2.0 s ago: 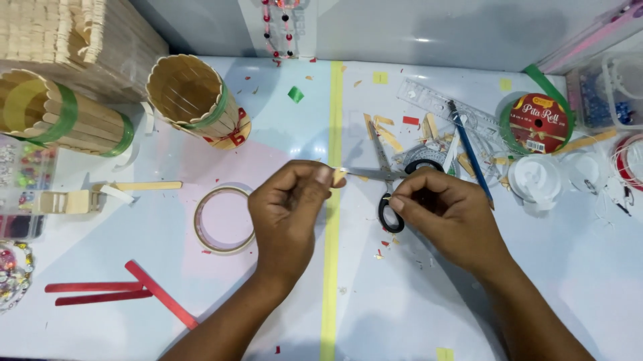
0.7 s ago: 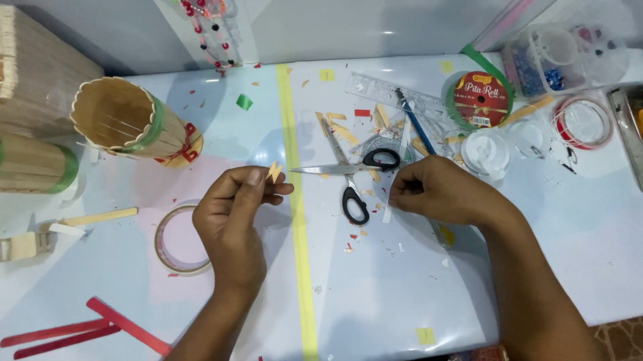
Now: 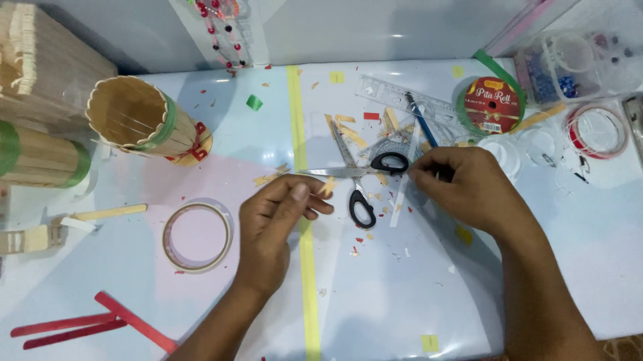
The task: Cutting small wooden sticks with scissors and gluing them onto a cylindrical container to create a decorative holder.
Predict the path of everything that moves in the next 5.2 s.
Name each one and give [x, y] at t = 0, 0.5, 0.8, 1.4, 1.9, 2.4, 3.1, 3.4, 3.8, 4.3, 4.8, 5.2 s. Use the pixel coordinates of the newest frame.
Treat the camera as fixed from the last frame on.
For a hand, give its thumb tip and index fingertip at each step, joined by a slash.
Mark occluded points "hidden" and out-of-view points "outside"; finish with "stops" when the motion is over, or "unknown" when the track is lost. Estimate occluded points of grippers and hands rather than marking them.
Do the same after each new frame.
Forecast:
small notched wooden piece: [328, 187] [360, 202] [362, 204] [356, 204] [355, 200] [353, 203] [357, 193] [350, 181] [323, 192] [286, 186] [274, 193] [277, 189]
white tape backing strip: [404, 180] [415, 146] stops
left hand: [301, 189]/[324, 191] [331, 206]/[354, 208] [338, 209]/[359, 210] [353, 216]/[357, 207] [341, 209]/[342, 206] [338, 209]/[340, 213] [323, 208]/[325, 214] [381, 277]/[366, 278] [291, 199]/[289, 218] [173, 160]/[220, 175] [169, 154]/[219, 165] [175, 157]/[227, 166]
right hand: [415, 174]/[411, 179] [374, 200]/[368, 199] [368, 200]/[367, 205] [366, 199]/[369, 206] [364, 199]/[364, 203] [359, 202]/[360, 206] [366, 194]/[367, 193] [362, 184]/[356, 179] [333, 196]/[323, 190] [299, 188]/[291, 184] [294, 190]/[283, 190] [299, 191]/[284, 188]

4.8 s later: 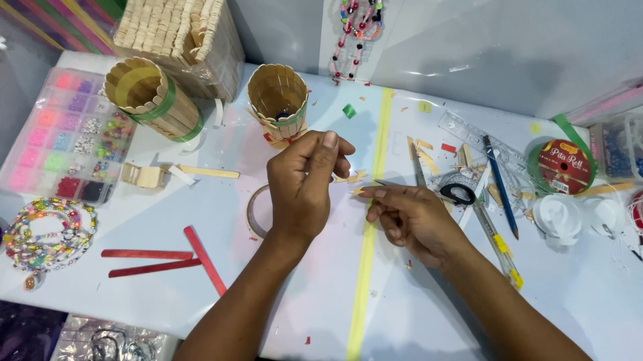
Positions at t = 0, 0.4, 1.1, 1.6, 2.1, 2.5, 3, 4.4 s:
small notched wooden piece: [358, 192] [357, 189] [366, 185] [368, 181] [365, 182] [364, 181] [362, 178] [376, 176]
left hand: [326, 134]/[351, 153] [330, 137]/[355, 156] [331, 138]/[357, 158] [331, 138]/[357, 158] [332, 139]/[357, 160] [331, 137]/[358, 160] [332, 140]/[358, 160] [363, 176]/[371, 158]
right hand: [379, 194]/[363, 191] [380, 196]/[361, 190] [389, 195]/[371, 186] [390, 194]/[373, 184] [388, 194]/[370, 183] [389, 194]/[370, 183] [386, 194]/[369, 181] [388, 175]/[378, 174]

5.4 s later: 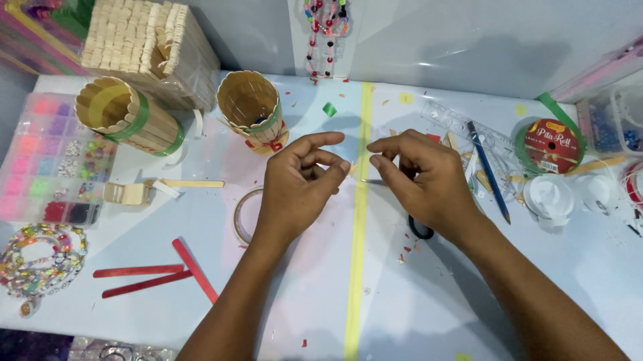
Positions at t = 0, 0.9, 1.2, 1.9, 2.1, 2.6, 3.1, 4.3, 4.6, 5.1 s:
small notched wooden piece: hidden [352, 181] [353, 180] [335, 191] [333, 190] [333, 190] [333, 189] [393, 200] [392, 201] [386, 196]
left hand: [341, 167]/[341, 138] [343, 157]/[348, 147] [342, 156]/[348, 147] [329, 142]/[334, 136] [328, 143]/[333, 136] [328, 142]/[335, 138] [328, 142]/[334, 139] [379, 199]/[382, 197] [379, 201]/[380, 202] [373, 197]/[372, 200]
right hand: [379, 157]/[371, 150] [370, 175]/[363, 177] [369, 176]/[364, 178] [347, 193]/[342, 191] [347, 191]/[341, 189] [349, 192]/[341, 188] [349, 190]/[343, 189] [408, 202]/[402, 202] [407, 202]/[402, 204] [441, 187]/[439, 208]

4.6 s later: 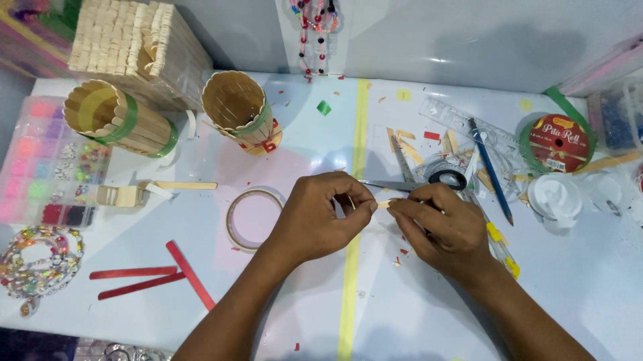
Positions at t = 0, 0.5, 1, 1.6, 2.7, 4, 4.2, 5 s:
wooden stick vase with green ribbon and red-trimmed base: [241, 111] [241, 111] [241, 111] [241, 111] [241, 111] [294, 146] [326, 183] [385, 203]
small notched wooden piece: [383, 205] [376, 200] [376, 199] [381, 197] [406, 191] [411, 205] [408, 231] [412, 216]
left hand: [369, 205]/[371, 206] [363, 201]/[362, 203] [362, 200]/[364, 207] [365, 200]/[368, 202] [316, 157]/[314, 151] [272, 143]/[267, 144] [312, 174]/[314, 160] [418, 208]/[377, 149]
right hand: [400, 205]/[393, 207] [434, 190]/[433, 212] [431, 189]/[437, 199] [410, 200]/[407, 197] [417, 195]/[415, 197] [422, 210]/[421, 211] [419, 233]/[413, 231] [422, 218]/[418, 217]

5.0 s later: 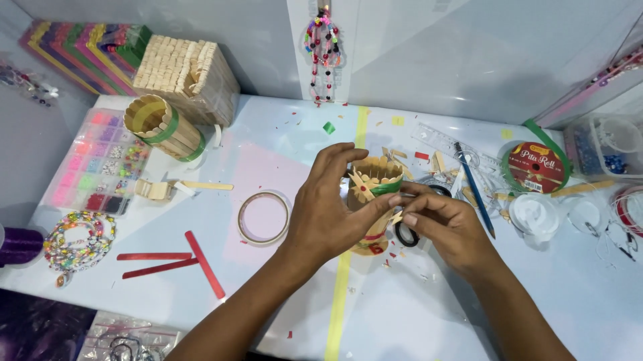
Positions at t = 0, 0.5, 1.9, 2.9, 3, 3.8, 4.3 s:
wooden stick vase with green ribbon and red-trimmed base: [373, 201] [375, 198] [378, 207] [382, 211] stops
small notched wooden piece: [398, 217] [408, 209] [416, 219] [403, 225] [400, 229] [392, 233] hidden
left hand: [396, 199]/[366, 154] [401, 223]/[356, 144] [398, 221]/[379, 170] [386, 193]/[374, 169] [383, 189]/[374, 169] [397, 192]/[380, 170] [396, 192]/[378, 168]
right hand: [406, 219]/[402, 218] [418, 209]/[416, 213] [424, 218]/[419, 224] [413, 226]/[411, 227] [406, 232]/[405, 232] [399, 238]/[398, 240] [399, 233]/[399, 235]

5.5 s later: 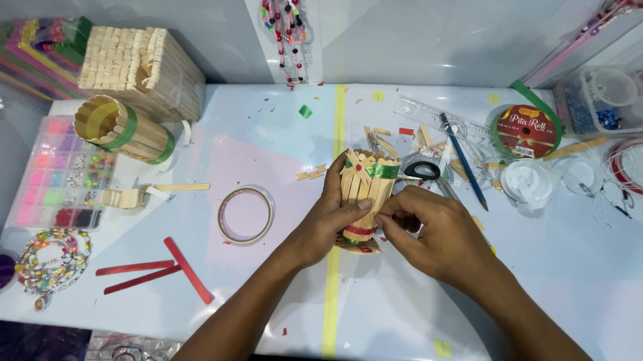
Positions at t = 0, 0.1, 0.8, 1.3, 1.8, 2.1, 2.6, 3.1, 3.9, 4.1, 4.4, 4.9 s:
wooden stick vase with green ribbon and red-trimmed base: [366, 197] [365, 197] [364, 197] [362, 194] [331, 172] [252, 135] [252, 138] [255, 141] [284, 150] stops
small notched wooden piece: [320, 168] [320, 168] [320, 168] [320, 168] [320, 168] [320, 168] hidden hidden [333, 128] [317, 142] [310, 151] [301, 157]
left hand: [372, 195]/[355, 156] [374, 196]/[356, 155] [373, 204]/[356, 157] [379, 235]/[364, 165] [347, 202]/[328, 146] [271, 156]/[258, 121] [273, 162]/[251, 119] [280, 167]/[256, 116] [306, 183]/[281, 120] [311, 187]/[285, 119] [313, 191]/[291, 124] [312, 191]/[293, 126]
right hand: [383, 219]/[385, 219] [383, 219]/[385, 219] [392, 209]/[391, 209] [400, 192]/[399, 199] [406, 186]/[405, 189] [388, 195]/[385, 188] [332, 168]/[323, 157] [321, 170]/[315, 160] [345, 129]/[341, 116] [331, 142]/[328, 133] [326, 151]/[320, 145] [309, 158]/[304, 151]

